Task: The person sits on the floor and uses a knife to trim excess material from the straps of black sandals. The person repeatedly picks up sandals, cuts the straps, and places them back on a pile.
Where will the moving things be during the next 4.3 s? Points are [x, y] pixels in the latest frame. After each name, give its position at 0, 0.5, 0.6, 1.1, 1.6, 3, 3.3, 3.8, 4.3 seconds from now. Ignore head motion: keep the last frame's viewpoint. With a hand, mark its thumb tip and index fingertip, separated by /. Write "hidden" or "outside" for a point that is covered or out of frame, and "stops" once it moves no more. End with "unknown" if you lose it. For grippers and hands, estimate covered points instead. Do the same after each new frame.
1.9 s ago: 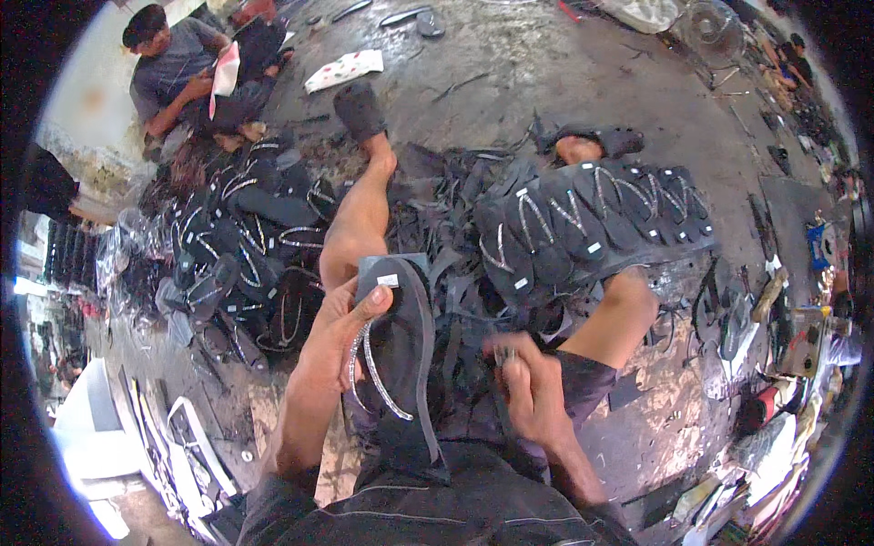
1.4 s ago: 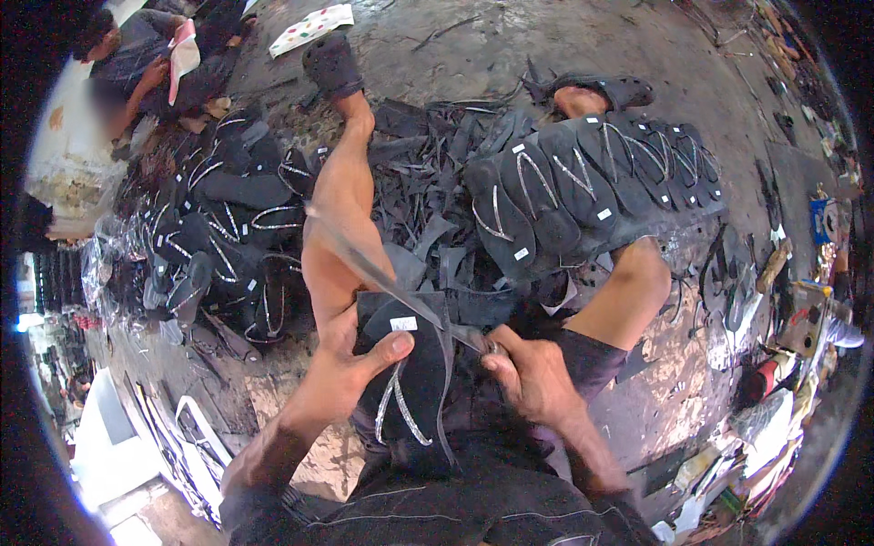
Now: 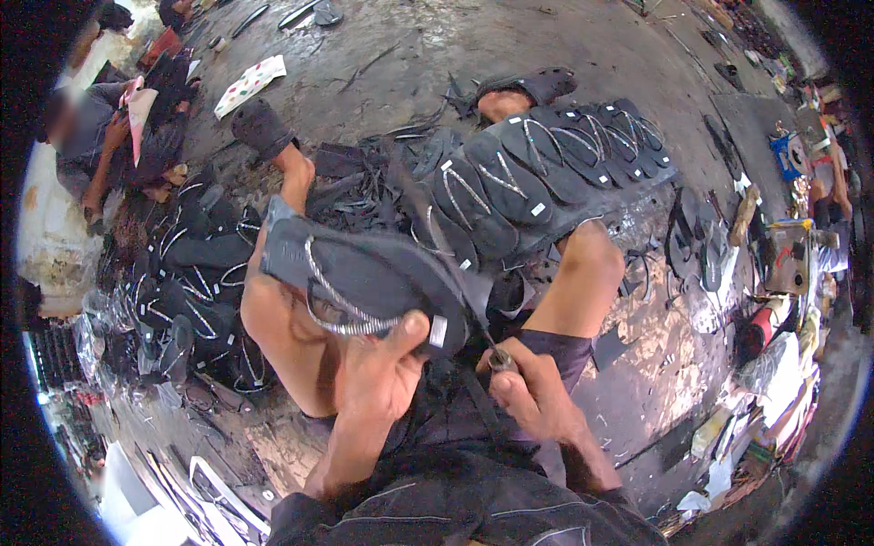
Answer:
long knife: [471, 314] [451, 323] [438, 319] [379, 297] [323, 270] [372, 179] [426, 396] [330, 311] hidden
black sandal with silver straps: [366, 280] [348, 264] [341, 269] [316, 285] [305, 301] [363, 373] [371, 405] [366, 392] [323, 329]
left hand: [412, 309]/[390, 270] [381, 285]/[368, 254] [374, 295]/[361, 264] [358, 325]/[337, 271] [351, 360]/[279, 289] [322, 313]/[317, 280] [315, 328]/[344, 321] [345, 341]/[337, 312] [302, 329]/[337, 290]
right hand: [491, 376]/[490, 363] [495, 399]/[503, 389] [492, 387]/[503, 375] [455, 360]/[483, 350] [378, 327]/[396, 300] [375, 319]/[386, 296] [486, 444]/[489, 433] [411, 354]/[431, 333] [426, 298]/[412, 220]

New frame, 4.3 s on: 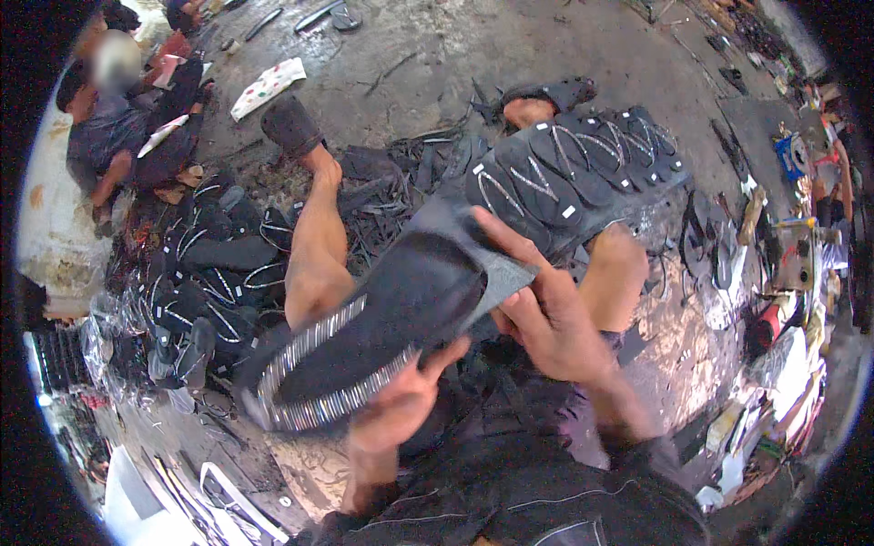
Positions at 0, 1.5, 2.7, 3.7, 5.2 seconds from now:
long knife: hidden [682, 318] hidden [432, 269] [475, 279]
black sandal with silver straps: hidden [469, 241] [441, 213] [401, 373] [362, 259]
black sandal with silver straps: [508, 202] [508, 202] [488, 196] [486, 224] [486, 224]
black sandal with silver straps: [544, 187] [544, 187] [530, 177] [522, 201] [522, 201]
left hand: [360, 329]/[389, 289] [481, 254]/[483, 264] [455, 235]/[450, 240] [383, 304]/[379, 290] [378, 265]/[375, 243]
right hand: [491, 293]/[476, 219] [679, 328]/[662, 322] [469, 279]/[462, 258] [424, 317]/[428, 288] [522, 362]/[522, 347]

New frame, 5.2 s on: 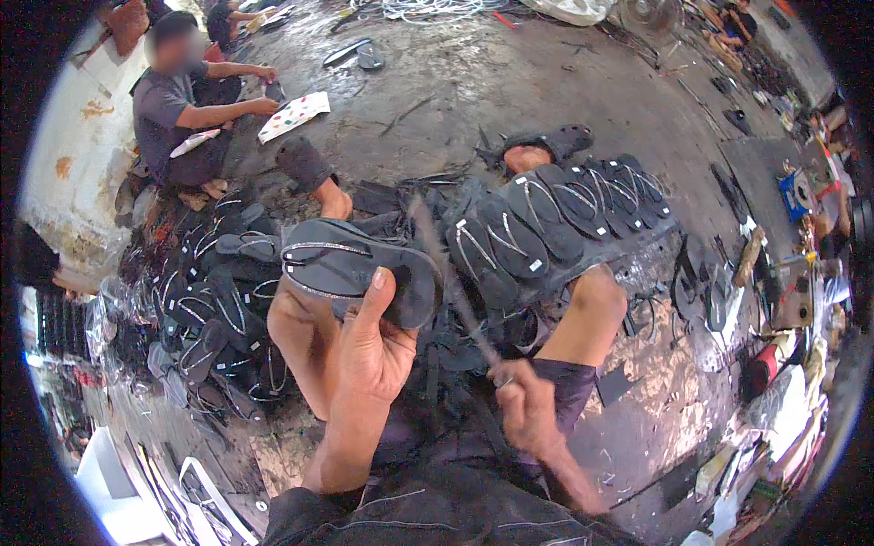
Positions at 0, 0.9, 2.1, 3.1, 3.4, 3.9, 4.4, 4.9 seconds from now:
long knife: [462, 307] [434, 353] [449, 426] [455, 317] [457, 265] [433, 334] [402, 362] [431, 312]
black sandal with silver straps: [358, 270] [363, 304] [390, 416] [361, 384] [355, 282] [404, 345] [375, 352] [380, 362]
left hand: [372, 278]/[373, 262] [373, 335]/[374, 308] [361, 350]/[379, 345] [360, 372]/[367, 344] [359, 273]/[359, 258] [415, 343]/[400, 318] [383, 368]/[372, 336] [371, 381]/[375, 353]
right hand: [498, 386]/[500, 374] [468, 390]/[471, 387] [503, 472]/[502, 462] [422, 331]/[406, 280] [483, 342]/[471, 312] [499, 392]/[507, 383] [471, 395]/[478, 389] [447, 323]/[439, 330]

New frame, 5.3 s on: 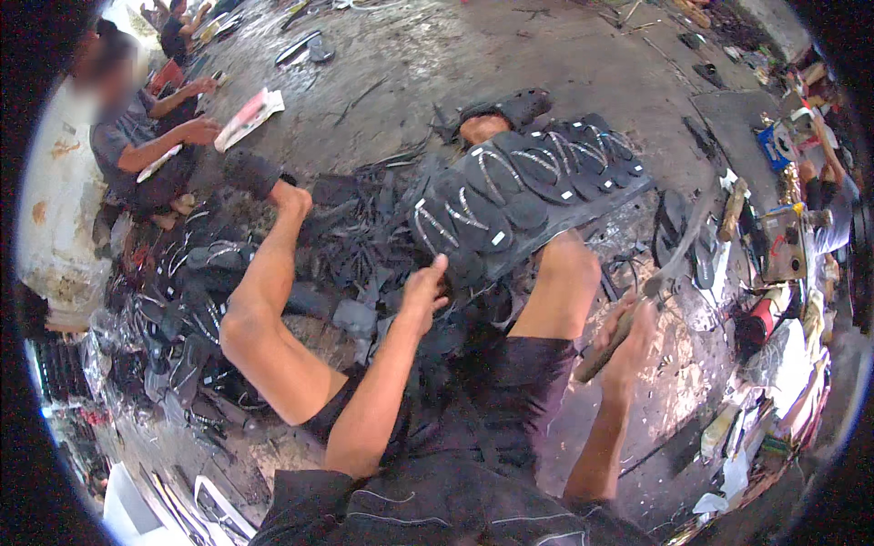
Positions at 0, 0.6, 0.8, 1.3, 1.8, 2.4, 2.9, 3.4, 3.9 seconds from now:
long knife: [672, 266] [439, 298] [426, 280] [393, 242] [374, 225] [336, 191] [404, 389] [282, 328] [297, 321]
black sandal with silver straps: [440, 239] [374, 219] [375, 222] [378, 235] [379, 253] [321, 367] [330, 415] [305, 377] [325, 374]
black sandal with silver straps: [474, 214] [422, 207] [421, 210] [423, 224] [436, 242] stops
rubber sheet of black sandals: [533, 194] [493, 194] [493, 197] [488, 202] [508, 198] stops
left hand: [435, 260]/[435, 267] [380, 227]/[386, 237] [386, 235]/[392, 239] [383, 247]/[391, 251] [381, 265]/[387, 270] [303, 321]/[305, 305] [327, 368]/[336, 352] [311, 352]/[322, 339] [340, 352]/[342, 338]
right hand: [649, 306]/[623, 300] [454, 349]/[463, 357] [441, 314]/[456, 327] [420, 284]/[422, 263] [407, 234]/[413, 222] [364, 316]/[363, 295] [460, 429]/[471, 418] [358, 350]/[375, 331] [375, 315]/[385, 304]

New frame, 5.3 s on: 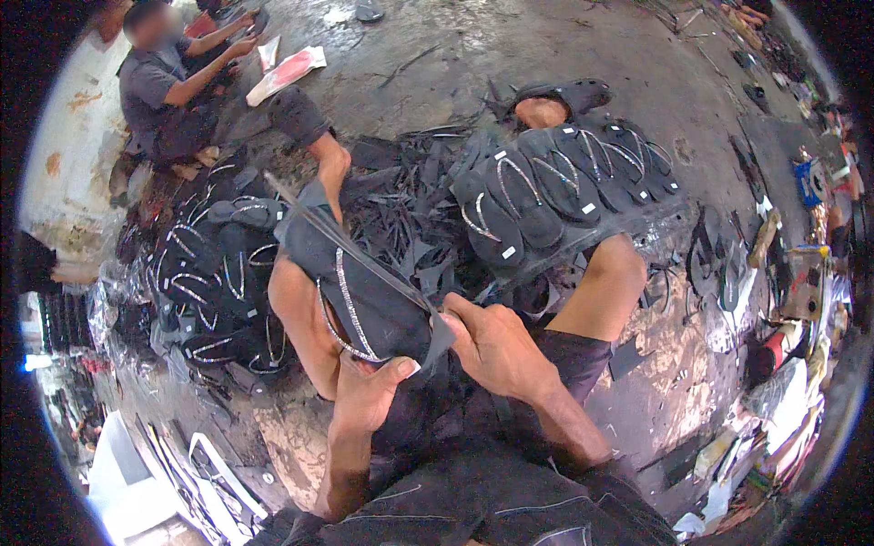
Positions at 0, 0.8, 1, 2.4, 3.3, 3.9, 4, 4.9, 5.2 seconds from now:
long knife: [376, 266] [413, 187] [461, 145] [393, 180] [428, 287] [707, 278] [731, 277] [463, 265] [449, 214]
black sandal with silver straps: [358, 287] [383, 287] [414, 305] [332, 312] [397, 302] [191, 297] hidden hidden hidden
black sandal with silver straps: [488, 225] [488, 225] [488, 225] [488, 225] [488, 225] [488, 225] [488, 225] [429, 204] [430, 207]
rubber sheet of black sandals: [571, 194] [571, 194] [571, 194] [571, 194] [571, 194] [571, 194] [571, 194] [547, 186] [546, 188]
left hand: [410, 354]/[392, 317] [424, 371]/[383, 331] [424, 364]/[383, 295] [371, 306]/[370, 275] [421, 314]/[416, 285] [233, 314]/[250, 272] [247, 277]/[274, 232] [438, 221]/[441, 226] [443, 229]/[439, 232]
right hand: [439, 331]/[446, 321] [406, 224]/[410, 231] [413, 260]/[421, 253] [452, 274]/[448, 208] [509, 356]/[523, 342] [641, 307]/[616, 302] [690, 320]/[662, 311] [476, 324]/[489, 324] [468, 286]/[481, 289]

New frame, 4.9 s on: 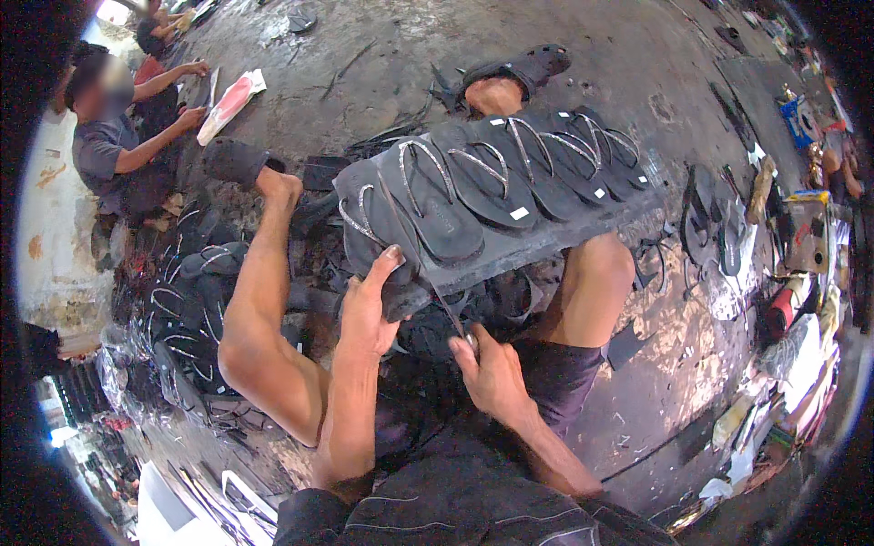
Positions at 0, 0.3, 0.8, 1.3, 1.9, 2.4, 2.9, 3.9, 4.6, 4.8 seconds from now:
long knife: [430, 284] [407, 230] [396, 207] [382, 177] [424, 392] [304, 340] [323, 338] [361, 332] [365, 337] [313, 254]
black sandal with silver straps: [376, 232] [379, 234] [380, 237] [331, 330] [336, 452] [325, 422] [386, 444] [303, 334] [319, 334] [324, 333]
left hand: [389, 249]/[397, 249] [396, 256]/[398, 254] [394, 254]/[395, 255] [344, 401]/[346, 369] [286, 374]/[325, 367] [314, 376]/[329, 347] [347, 378]/[363, 336] [348, 369]/[351, 330] [331, 368]/[344, 353] [338, 374]/[346, 362]
right hand: [452, 347]/[470, 340] [439, 305]/[456, 303] [432, 281]/[432, 267] [338, 262]/[341, 273] [484, 446]/[488, 428] [396, 371]/[411, 343] [372, 249]/[375, 236] [459, 392]/[479, 370] [427, 389]/[442, 377] [374, 292]/[395, 287]

